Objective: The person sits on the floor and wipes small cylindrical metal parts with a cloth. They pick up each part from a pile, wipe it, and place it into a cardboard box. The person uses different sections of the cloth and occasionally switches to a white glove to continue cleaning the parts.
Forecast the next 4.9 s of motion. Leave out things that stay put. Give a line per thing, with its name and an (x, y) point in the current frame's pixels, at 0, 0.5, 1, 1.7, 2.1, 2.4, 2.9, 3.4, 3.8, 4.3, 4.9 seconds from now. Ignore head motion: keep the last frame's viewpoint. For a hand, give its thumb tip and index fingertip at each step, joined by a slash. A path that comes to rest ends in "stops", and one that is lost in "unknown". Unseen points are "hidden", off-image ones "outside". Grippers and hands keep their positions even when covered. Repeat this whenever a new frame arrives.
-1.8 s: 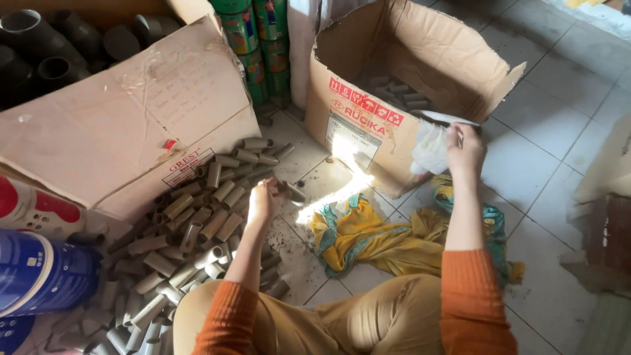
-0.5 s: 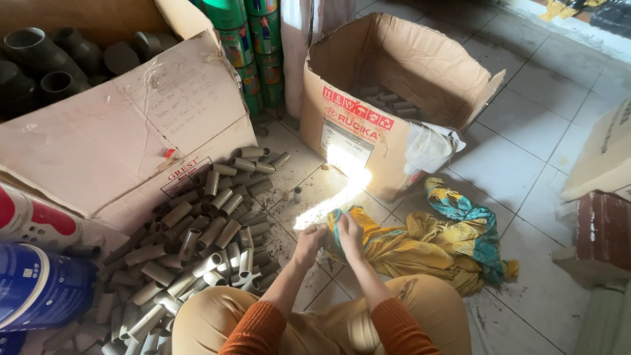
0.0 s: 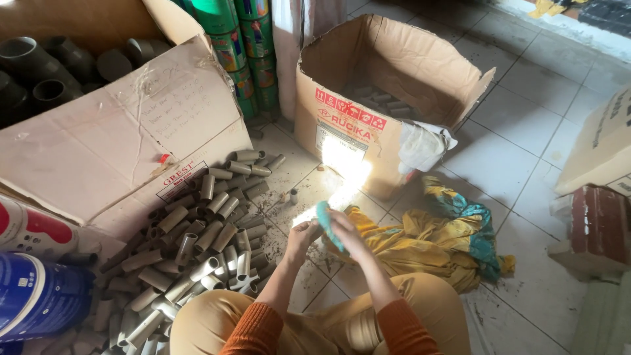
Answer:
short gray pipe fitting: (317, 228) (337, 233) (311, 224) (326, 232) (319, 230) (320, 230) (324, 228) (331, 226) (324, 228) (322, 230) (315, 221)
left hand: (320, 220)/(321, 226) (334, 232)/(331, 232) (319, 229)/(309, 214) (336, 230)/(331, 226) (323, 223)/(324, 222) (325, 221)/(325, 227) (337, 228)/(321, 216) (331, 231)/(321, 218) (337, 239)/(329, 223) (328, 223)/(323, 224) (299, 213)/(303, 217)
right hand: (328, 219)/(329, 211) (341, 225)/(342, 230) (322, 231)/(324, 212) (358, 210)/(352, 212) (327, 218)/(327, 218) (328, 224)/(330, 221) (339, 215)/(338, 219) (354, 212)/(350, 209) (339, 217)/(338, 217) (338, 213)/(338, 215) (322, 234)/(324, 223)

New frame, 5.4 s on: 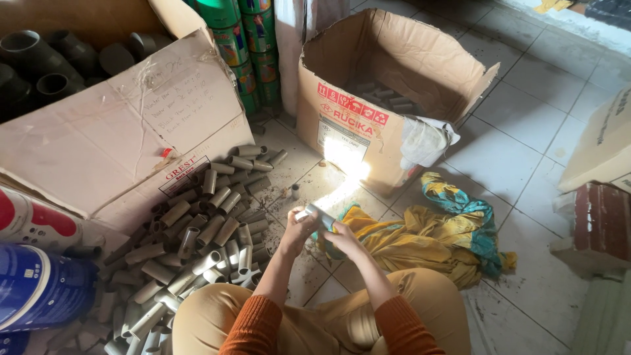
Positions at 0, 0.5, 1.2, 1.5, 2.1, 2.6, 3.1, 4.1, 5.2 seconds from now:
short gray pipe fitting: (319, 217) (308, 216) (319, 215) (313, 218) (316, 218) (314, 214) (306, 215) (324, 223) (319, 217)
left hand: (316, 212)/(305, 209) (319, 214)/(313, 217) (322, 216)/(314, 212) (313, 210)/(305, 207) (317, 212)/(310, 201) (317, 212)/(310, 210) (302, 212)/(293, 215) (324, 212)/(322, 208) (327, 224)/(312, 205)
right hand: (323, 239)/(321, 227) (324, 246)/(317, 231) (336, 208)/(340, 208) (318, 234)/(320, 225) (317, 240)/(318, 231) (322, 239)/(318, 223) (341, 207)/(343, 206) (354, 204)/(351, 200) (339, 217)/(340, 209)

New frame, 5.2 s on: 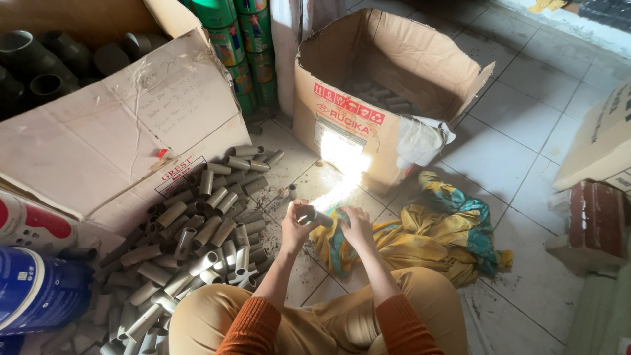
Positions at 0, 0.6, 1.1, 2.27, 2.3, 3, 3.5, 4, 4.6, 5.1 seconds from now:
yellow and teal cloth: (419, 239) (417, 236) (400, 236) (410, 226) (411, 227) (437, 253) (435, 246) (423, 237) (426, 239) (419, 238)
short gray pipe fitting: (317, 216) (340, 226) (440, 84) hidden hidden hidden hidden hidden hidden hidden
short gray pipe fitting: hidden hidden hidden hidden hidden (222, 177) (321, 230) (335, 220) (332, 227) (321, 222)
left hand: (324, 223)/(309, 204) (303, 213)/(286, 198) (298, 221)/(289, 202) (293, 204)/(292, 197) (283, 200)/(281, 192) (248, 171)/(241, 170) (325, 217)/(327, 222) (334, 223)/(327, 221) (343, 231)/(336, 228) (325, 218)/(322, 215)
right hand: (336, 216)/(337, 208) (335, 238)/(335, 226) (416, 118)/(450, 88) (358, 198)/(353, 198) (357, 201)/(351, 201) (355, 233)/(347, 228) (334, 219)/(333, 214) (364, 218)/(364, 216) (342, 215)/(340, 215) (325, 234)/(329, 213)

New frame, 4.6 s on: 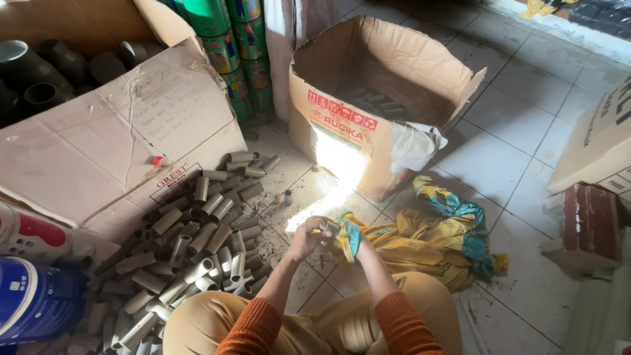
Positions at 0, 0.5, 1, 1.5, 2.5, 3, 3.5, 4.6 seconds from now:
short gray pipe fitting: (326, 231) (315, 226) (315, 226) (317, 228) (325, 223) (325, 229) (312, 220) (313, 218)
left hand: (337, 235)/(330, 233) (319, 223)/(316, 219) (322, 232)/(315, 222) (324, 226)/(319, 225) (317, 224)/(315, 221) (333, 233)/(325, 222) (307, 217)/(303, 217) (320, 215)/(313, 209)
right hand: (336, 220)/(335, 219) (320, 239)/(323, 217) (343, 217)/(347, 213) (324, 220)/(328, 219) (337, 217)/(337, 214) (332, 218)/(334, 215) (336, 216)/(336, 216) (317, 247)/(317, 239)

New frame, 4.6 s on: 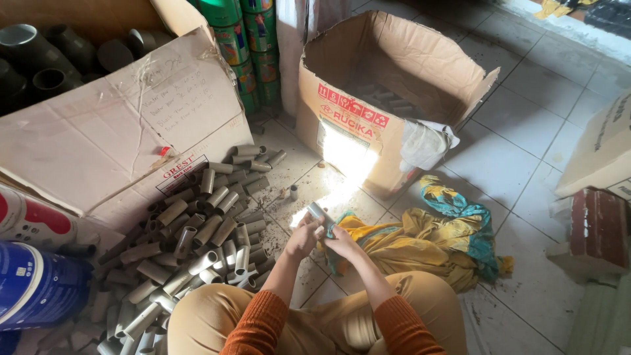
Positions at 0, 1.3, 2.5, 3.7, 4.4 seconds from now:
right hand: (322, 244)/(322, 236) (318, 248)/(323, 242) (323, 237)/(320, 233) (329, 216)/(328, 211) (352, 208)/(344, 212)

